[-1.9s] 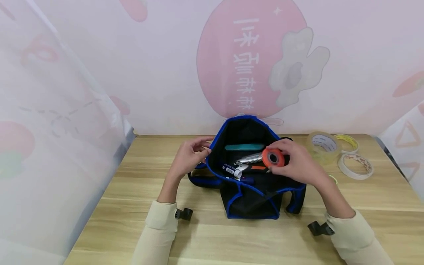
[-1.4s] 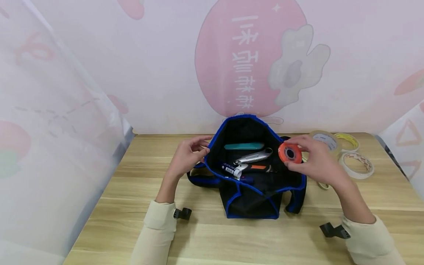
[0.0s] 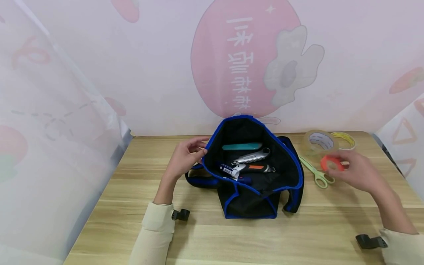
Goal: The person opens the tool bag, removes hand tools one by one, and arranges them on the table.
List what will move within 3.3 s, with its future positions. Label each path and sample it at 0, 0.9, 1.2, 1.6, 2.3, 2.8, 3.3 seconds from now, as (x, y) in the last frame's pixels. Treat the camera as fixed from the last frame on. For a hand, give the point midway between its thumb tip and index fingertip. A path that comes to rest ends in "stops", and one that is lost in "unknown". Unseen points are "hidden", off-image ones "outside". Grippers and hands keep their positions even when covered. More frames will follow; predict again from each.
red tape roll: (333, 165) (329, 171) (331, 171) (342, 169) (340, 169) (335, 172) (335, 172)
right hand: (316, 164) (314, 170) (316, 169) (324, 167) (323, 166) (323, 158) unknown

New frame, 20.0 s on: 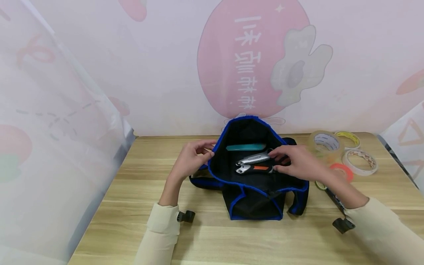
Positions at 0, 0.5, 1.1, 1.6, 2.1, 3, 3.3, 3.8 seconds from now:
black and orange utility knife: (258, 169) (258, 169) (256, 168) (256, 169) (257, 168) (283, 147) (299, 150) (323, 158)
right hand: (263, 161) (250, 166) (246, 169) (245, 170) (247, 169) (273, 149) (290, 153) (314, 161)

